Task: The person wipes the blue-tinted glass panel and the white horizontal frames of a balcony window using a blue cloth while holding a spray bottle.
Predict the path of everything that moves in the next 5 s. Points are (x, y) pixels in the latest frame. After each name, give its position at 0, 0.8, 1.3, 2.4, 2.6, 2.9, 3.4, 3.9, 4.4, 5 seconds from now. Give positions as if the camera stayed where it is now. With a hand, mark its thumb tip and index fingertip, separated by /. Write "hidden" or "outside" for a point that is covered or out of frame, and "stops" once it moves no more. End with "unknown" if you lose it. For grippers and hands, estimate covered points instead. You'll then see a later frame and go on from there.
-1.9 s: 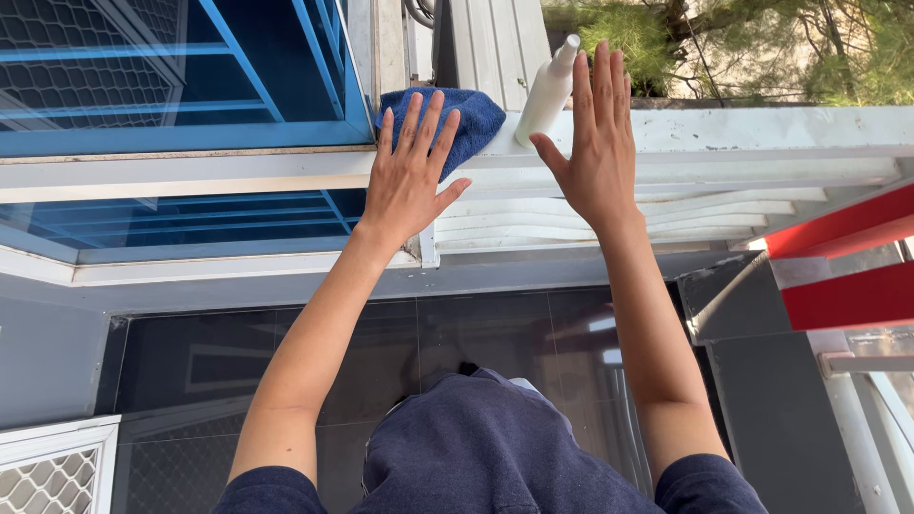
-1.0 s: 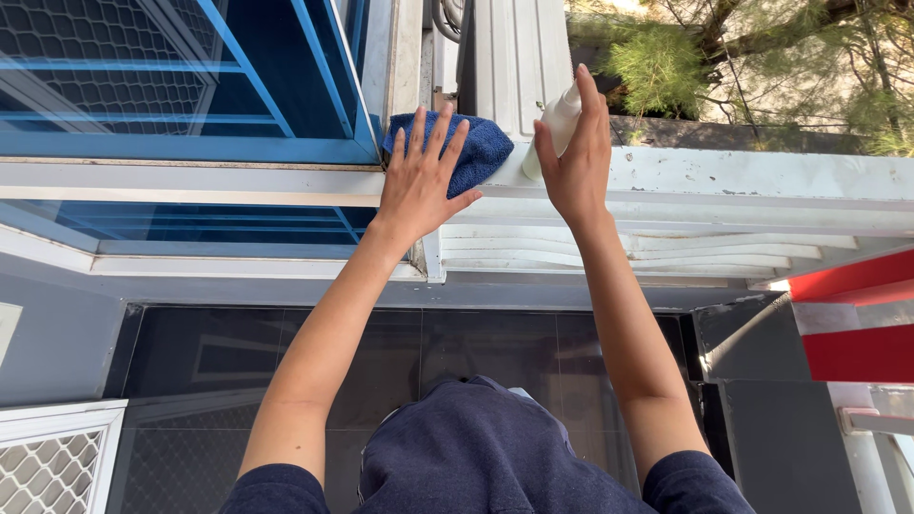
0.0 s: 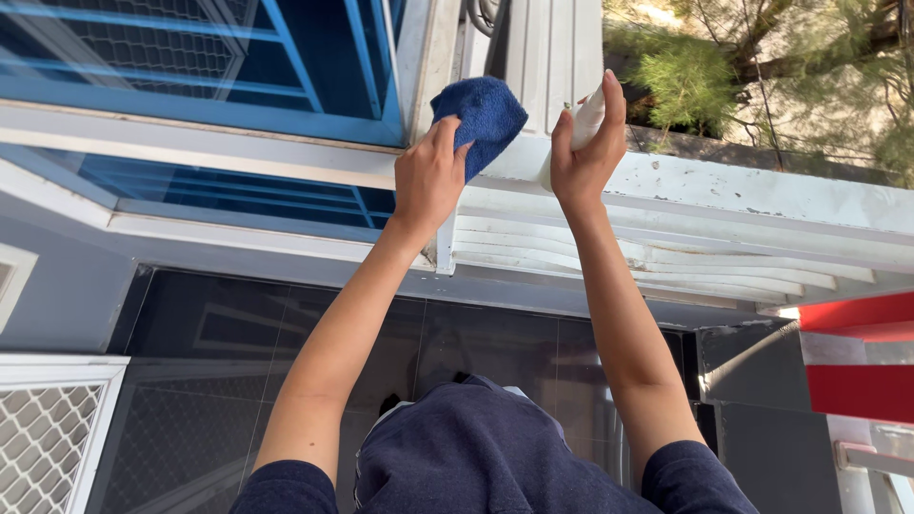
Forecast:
blue cloth: (478, 121) (394, 112) (312, 117) (141, 105) (103, 72) outside outside outside outside outside
white spray bottle: (580, 131) (498, 126) (435, 129) (287, 117) (276, 83) (239, 2) outside outside outside outside
left hand: (468, 143)/(456, 125) (383, 128)/(385, 88) (315, 131)/(304, 92) (181, 126)/(144, 87) (142, 97)/(105, 56) (86, 42)/outside outside outside outside outside
right hand: (569, 114)/(610, 78) (496, 103)/(527, 58) (453, 94)/(471, 55) (347, 73)/(356, 32) (332, 45)/(345, 1) outside outside outside outside outside

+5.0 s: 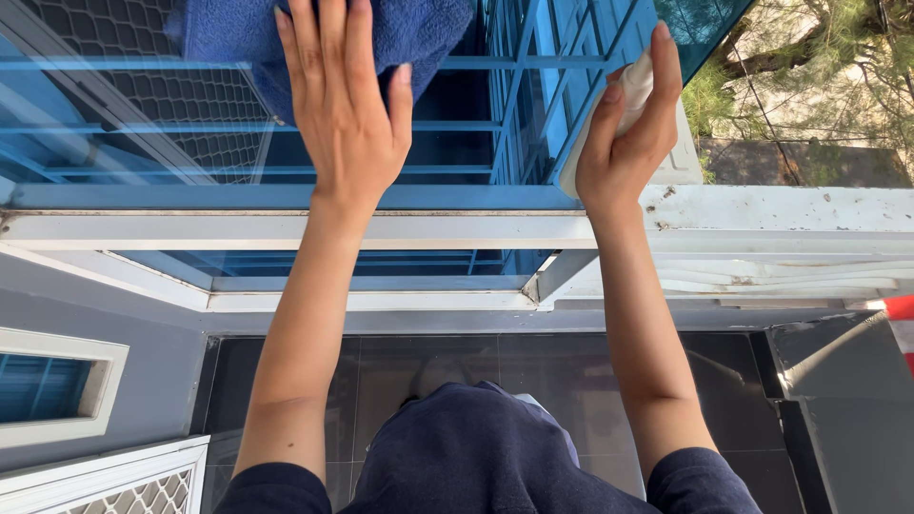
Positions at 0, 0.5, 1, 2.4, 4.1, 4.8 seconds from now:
blue cloth: (357, 46) (386, 29) (456, 59) (494, 7) (487, 26) (540, 15)
white spray bottle: (617, 117) (632, 139) (649, 143) (676, 126) (636, 169) (688, 151)
left hand: (403, 70)/(357, 6) (499, 27)/outside (535, 102)/(554, 49) (579, 57)/outside (577, 59)/outside (589, 57)/(640, 2)
right hand: (625, 83)/(665, 35) (644, 105)/(690, 59) (658, 116)/(706, 73) (692, 96)/(747, 48) (653, 135)/(707, 91) (694, 127)/(756, 81)

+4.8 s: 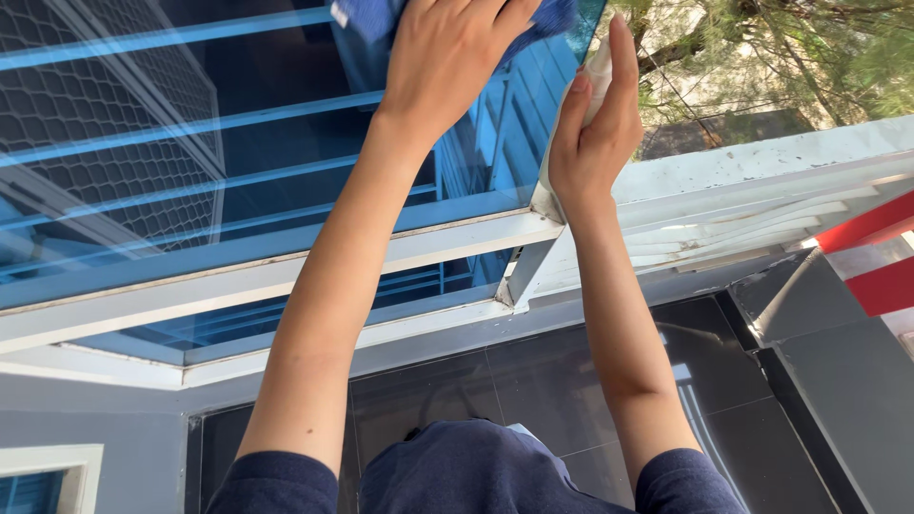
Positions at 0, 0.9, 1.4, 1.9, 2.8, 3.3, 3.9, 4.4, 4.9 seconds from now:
blue cloth: (443, 14) (488, 37) (483, 55) (435, 72) (395, 84) (364, 77) (314, 46) (332, 98) (336, 132)
white spray bottle: (588, 97) (614, 110) (605, 111) (596, 117) (576, 115) (571, 120) (563, 114) (558, 111) (555, 109)
left hand: (491, 41)/outside (521, 59)/(567, 10) (508, 87)/(551, 46) (478, 107)/(514, 71) (438, 114)/(476, 83) (418, 108)/(447, 71) (399, 76)/(412, 15) (383, 122)/(416, 91) (392, 147)/(410, 117)
right hand: (588, 76)/(622, 27) (620, 84)/(659, 39) (613, 83)/(647, 36) (601, 90)/(633, 45) (576, 91)/(605, 44) (577, 90)/(603, 48) (571, 85)/(598, 39) (568, 76)/(593, 33) (565, 76)/(590, 34)

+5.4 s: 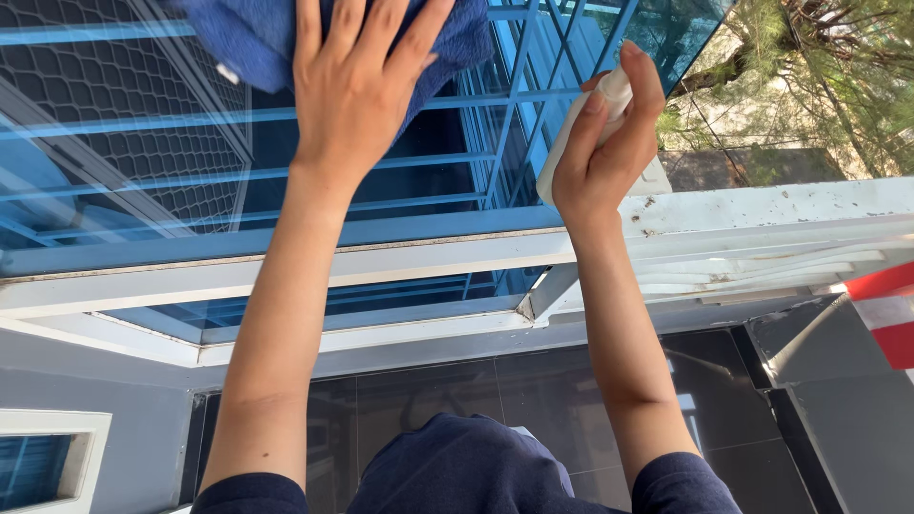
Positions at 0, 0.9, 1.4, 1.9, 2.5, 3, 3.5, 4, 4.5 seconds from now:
blue cloth: (340, 40) (311, 80) (292, 97) (261, 122) (261, 65) (174, 53) (267, 70) (285, 81) (259, 62)
white spray bottle: (590, 126) (574, 149) (542, 147) (485, 185) (526, 232) (515, 232) (520, 237) (513, 270) (549, 236)
left hand: (420, 59)/outside (388, 112)/(401, 64) (354, 126)/(379, 102) (324, 145)/(342, 114) (339, 89)/(361, 49) (294, 82)/(302, 16) (347, 103)/(373, 64) (358, 108)/(384, 67) (353, 95)/(366, 43)
right hand: (603, 94)/(633, 52) (588, 109)/(621, 69) (556, 107)/(583, 67) (503, 152)/(536, 110) (539, 203)/(575, 167) (534, 201)/(558, 167) (537, 209)/(565, 175) (530, 233)/(552, 207) (570, 209)/(601, 178)

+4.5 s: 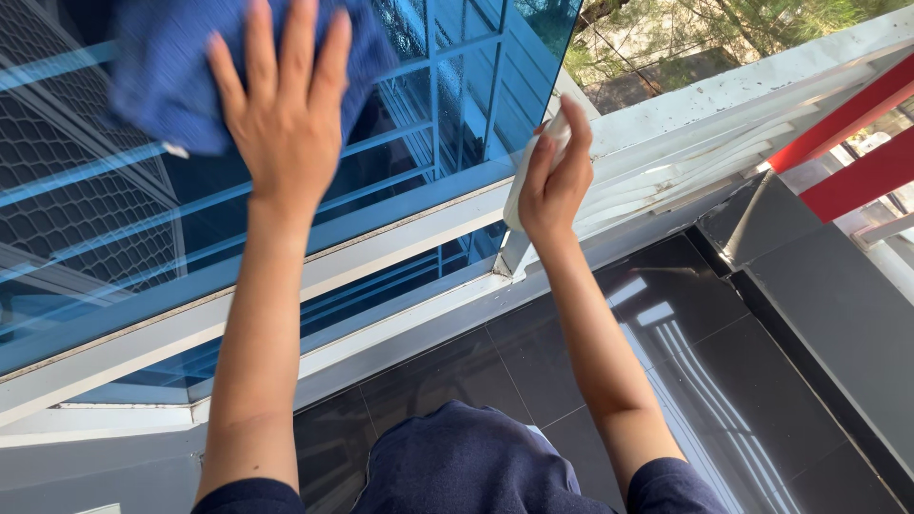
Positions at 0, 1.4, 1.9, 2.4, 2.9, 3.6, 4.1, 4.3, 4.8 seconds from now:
blue cloth: (250, 69) (306, 58) (311, 61) (363, 141) (326, 33) (337, 20) (395, 121) (379, 49) (407, 125)
white spray bottle: (537, 164) (557, 145) (563, 142) (568, 147) (572, 146) (579, 148) (581, 151) (586, 152) (591, 161)
left hand: (337, 82)/(343, 29) (373, 74)/(401, 32) (369, 89)/(406, 50) (400, 163)/(427, 129) (400, 43)/outside (415, 18)/outside (427, 149)/(460, 112) (431, 74)/(467, 30) (434, 152)/(468, 116)
right hand: (549, 135)/(568, 101) (562, 114)/(589, 69) (555, 116)/(608, 70) (553, 123)/(605, 79) (558, 125)/(608, 79) (565, 124)/(619, 81) (569, 129)/(619, 86) (574, 130)/(624, 88) (579, 141)/(630, 98)

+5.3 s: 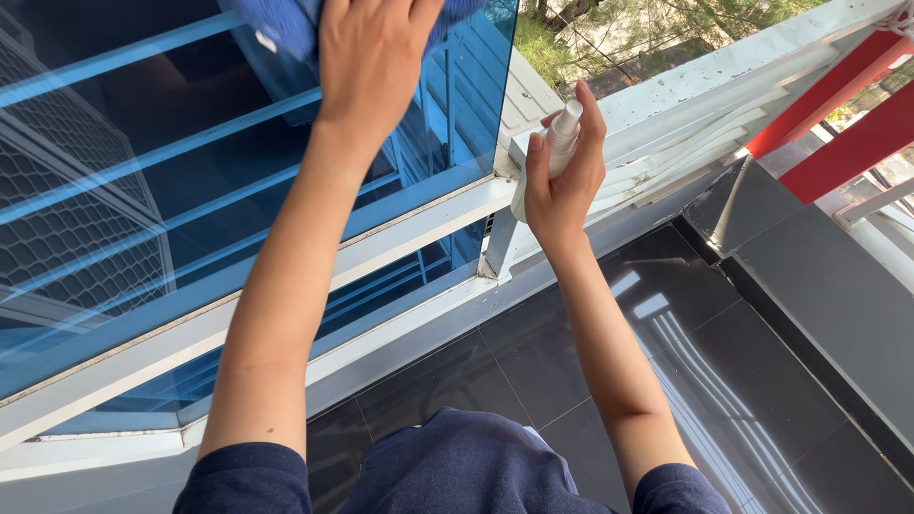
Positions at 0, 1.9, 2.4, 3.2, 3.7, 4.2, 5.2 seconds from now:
blue cloth: hidden (440, 57) (350, 24) (373, 96) (247, 56) (328, 156) (382, 66)
white spray bottle: (553, 151) (568, 165) (557, 167) (548, 171) (544, 166) (534, 171) (556, 180)
right hand: (539, 131)/(585, 86) (553, 144)/(602, 103) (542, 146)/(588, 104) (536, 148)/(578, 107) (531, 144)/(576, 101) (521, 153)/(562, 108) (541, 161)/(589, 120)

